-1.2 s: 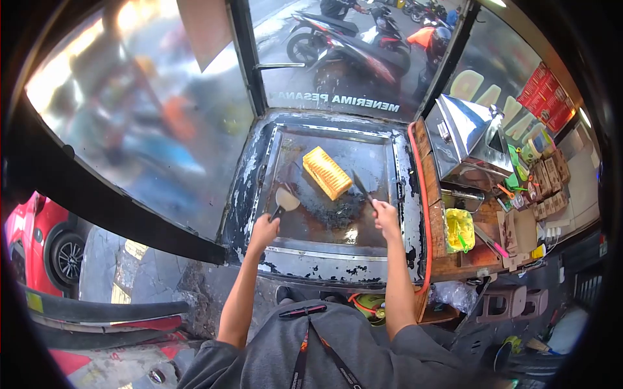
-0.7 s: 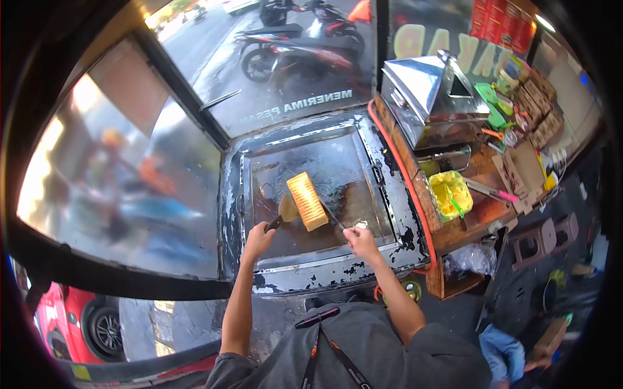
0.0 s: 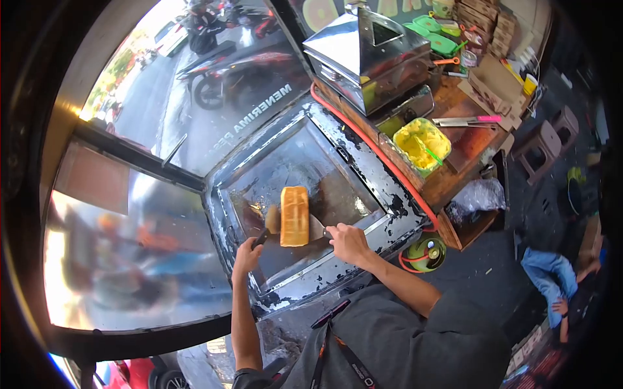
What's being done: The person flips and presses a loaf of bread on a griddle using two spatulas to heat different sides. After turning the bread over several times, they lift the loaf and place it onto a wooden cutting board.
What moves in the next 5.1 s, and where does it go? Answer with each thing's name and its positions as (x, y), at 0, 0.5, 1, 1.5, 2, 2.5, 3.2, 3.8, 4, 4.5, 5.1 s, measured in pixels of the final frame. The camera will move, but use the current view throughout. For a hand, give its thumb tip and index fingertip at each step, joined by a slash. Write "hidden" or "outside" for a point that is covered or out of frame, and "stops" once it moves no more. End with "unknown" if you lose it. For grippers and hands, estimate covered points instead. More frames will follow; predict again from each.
toasted bread loaf: (294, 216) (293, 215) (289, 215) (280, 210) (293, 202) (291, 207) (279, 212) (309, 194) (309, 193) (290, 200) (320, 195)
metal spatula with black handle: (268, 230) (268, 229) (276, 251) (260, 188) (268, 215) (276, 215) (266, 222) (286, 188) (290, 192) (275, 224) (297, 199)
metal spatula with dark riveted handle: (323, 230) (320, 226) (339, 240) (318, 249) (338, 205) (320, 215) (333, 220) (350, 205) (355, 214) (345, 215) (358, 215)
left hand: (261, 247)/(260, 243) (261, 247)/(259, 242) (262, 271)/(263, 268) (244, 212)/(241, 205) (251, 228)/(252, 235) (261, 232)/(261, 231) (262, 241)/(257, 239) (271, 206)/(269, 200) (274, 204)/(274, 199) (266, 240)/(264, 237) (278, 212)/(277, 205)
right hand: (332, 242)/(331, 231) (329, 237)/(327, 225) (351, 251)/(353, 238) (336, 255)/(336, 243) (350, 217)/(346, 206) (330, 224)/(327, 212) (347, 232)/(346, 218) (362, 216)/(365, 203) (364, 218)/(365, 205) (361, 228)/(361, 214) (370, 224)/(371, 212)

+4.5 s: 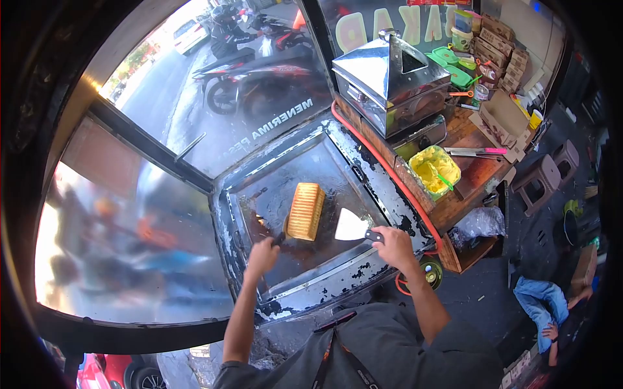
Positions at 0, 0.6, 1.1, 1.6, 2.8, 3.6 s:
toasted bread loaf: (305, 211) (333, 210) (346, 183) (483, 135) (480, 171) (480, 171)
metal spatula with black handle: (282, 234) (306, 212) (306, 188) (423, 119) (304, 264) (302, 267)
metal spatula with dark riveted handle: (359, 230) (369, 232) (379, 203) (494, 169) (362, 244) (364, 233)
left hand: (278, 247)/(275, 244) (294, 222)/(293, 215) (300, 199)/(300, 193) (443, 122)/(436, 122) (304, 302)/(296, 298) outside
right hand: (375, 244)/(376, 230) (381, 241)/(383, 229) (391, 216)/(393, 202) (506, 190)/(510, 178) (383, 267)/(382, 254) (337, 265)/(329, 264)

